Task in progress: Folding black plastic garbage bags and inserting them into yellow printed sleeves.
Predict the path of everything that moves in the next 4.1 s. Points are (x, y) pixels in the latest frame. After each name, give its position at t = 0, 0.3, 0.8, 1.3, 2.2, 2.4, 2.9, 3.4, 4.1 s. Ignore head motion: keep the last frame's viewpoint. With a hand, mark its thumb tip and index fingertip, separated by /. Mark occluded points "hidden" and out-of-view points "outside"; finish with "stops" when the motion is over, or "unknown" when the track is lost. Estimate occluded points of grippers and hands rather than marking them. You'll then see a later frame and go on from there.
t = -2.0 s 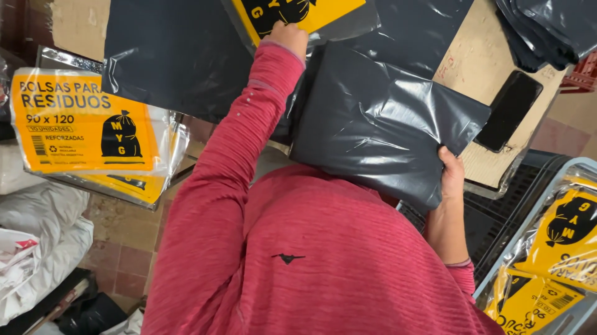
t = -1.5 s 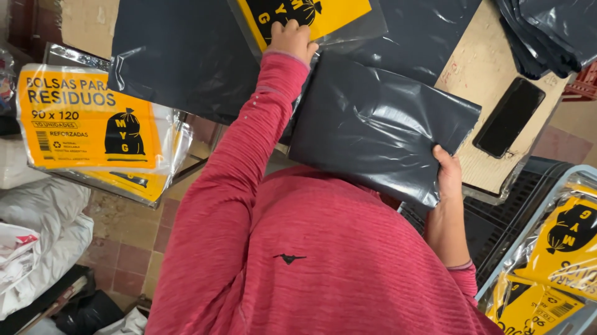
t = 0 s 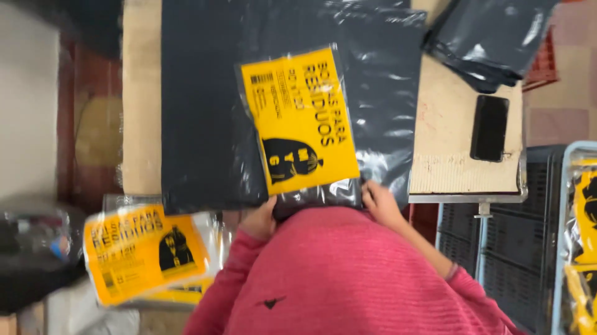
folded black garbage bags: (319, 196) (353, 180) hidden hidden hidden hidden hidden hidden hidden
yellow printed sleeve: (300, 121) (346, 113) (479, 237) outside hidden hidden hidden hidden hidden
large black garbage bag sheets: (229, 102) (229, 102) (229, 102) (229, 102) (307, 71) (306, 44) outside (303, 11) outside
left hand: (269, 208)/(270, 191) (310, 182)/(316, 174) (373, 264)/(375, 266) (390, 214)/(396, 205) (216, 55)/(209, 38) (230, 5)/outside outside outside outside
right hand: (365, 186)/(365, 186) (408, 171)/(408, 172) (474, 280)/(501, 263) outside (415, 53)/(424, 57) (411, 20)/(415, 18) outside outside (416, 0)/outside

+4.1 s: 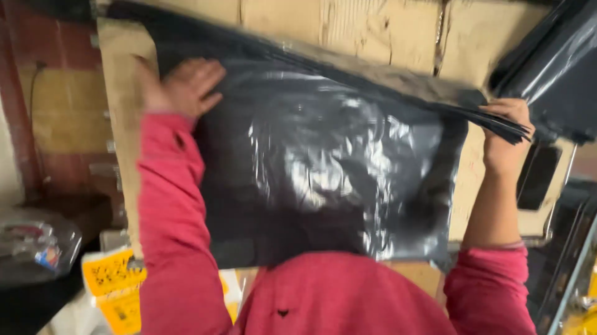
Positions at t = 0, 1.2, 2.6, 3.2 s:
large black garbage bag sheets: (322, 149) (321, 161) (396, 193) (408, 211)
left hand: (135, 57)/(198, 58) (155, 109)/(135, 99) (318, 161)/(307, 124) (315, 240)/(312, 227)

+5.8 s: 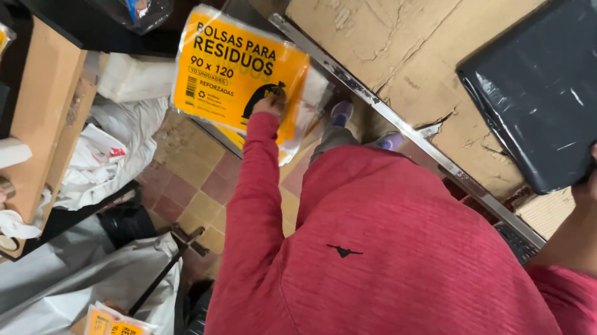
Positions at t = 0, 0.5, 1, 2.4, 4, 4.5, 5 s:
large black garbage bag sheets: hidden (548, 133) (500, 166) (479, 122) (467, 164) hidden hidden
yellow printed sleeve: (241, 76) outside outside outside (524, 80) (536, 146) (550, 228)
left hand: (281, 98)/(279, 97) (367, 1)/outside (463, 29)/(469, 21) (394, 67)/(396, 55) (440, 108)/(459, 107) unknown

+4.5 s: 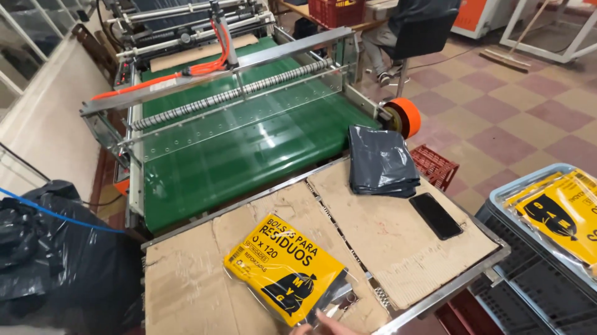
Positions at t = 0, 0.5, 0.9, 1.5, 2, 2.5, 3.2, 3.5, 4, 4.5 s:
yellow printed sleeve: (306, 288) (351, 299) outside (544, 267) (544, 267) (544, 267) (544, 267) (544, 267) (544, 267) hidden
folded black garbage bags: (381, 160) (381, 160) (381, 160) (381, 160) (338, 184) (343, 187) (348, 251) (339, 259) (311, 269) (264, 306)

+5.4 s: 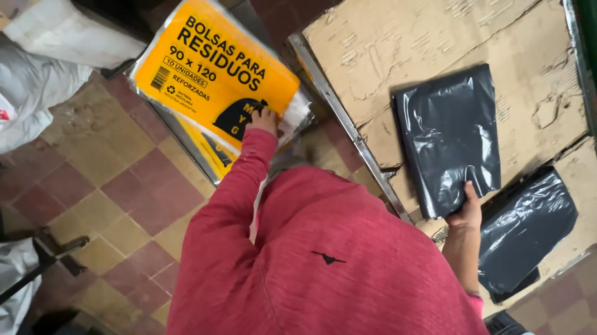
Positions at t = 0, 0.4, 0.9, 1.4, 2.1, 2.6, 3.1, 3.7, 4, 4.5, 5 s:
folded black garbage bags: (448, 138) (459, 132) (478, 160) (507, 233) (494, 186) (455, 138) (431, 152) (577, 281) outside hidden hidden
yellow printed sleeve: (216, 73) (232, 74) (323, 20) (540, 39) (528, 41) (570, 15) (541, 47) outside outside outside outside
left hand: (273, 129)/(273, 113) (271, 117)/(270, 116) (355, 39)/(358, 29) (483, 121)/(491, 114) (421, 115)/(440, 89) (435, 60)/(450, 52) (387, 87)/(420, 75) (486, 186)/(505, 194) (492, 293)/(501, 308) (446, 249)/(465, 247) (404, 258)/(409, 246)
right hand: (468, 178)/(455, 173) (470, 181)/(467, 175) (473, 205)/(477, 199) (490, 275)/(489, 267) (475, 228)/(475, 225) (498, 162)/(495, 155) (474, 154)/(473, 154) (508, 281)/(530, 286) (494, 318)/(528, 323) outside outside

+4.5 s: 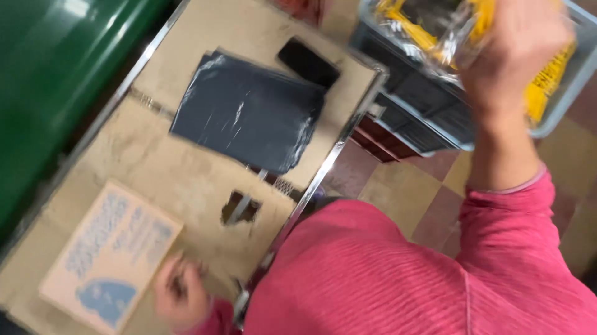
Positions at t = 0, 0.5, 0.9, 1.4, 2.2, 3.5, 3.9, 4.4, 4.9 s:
yellow printed sleeve: (466, 33) (401, 36) (360, 64) (360, 64) (360, 64) hidden hidden hidden hidden
yellow printed sleeve: (110, 256) (110, 256) (110, 256) (110, 256) (110, 256) (122, 282) (99, 290) (108, 293) (108, 290)
folded black garbage bags: (247, 112) (247, 112) (241, 153) (248, 147) (259, 147) (283, 180) (276, 206) (270, 224) (261, 240)
left hand: (190, 269)/(178, 259) (244, 243)/(235, 237) (258, 197)/(258, 198) (262, 204)/(266, 205) (199, 184)/(195, 190) outside (181, 293)/(168, 283) (155, 288)/(155, 285) (150, 284)/(144, 282)
right hand: (480, 32)/(484, 24) (380, 79)/(390, 53) (281, 136)/(281, 117) (296, 140)/(304, 146) (301, 172)/(302, 174) (312, 205)/(306, 193) (303, 213)/(300, 202) (288, 224)/(282, 213) (276, 232)/(272, 224)

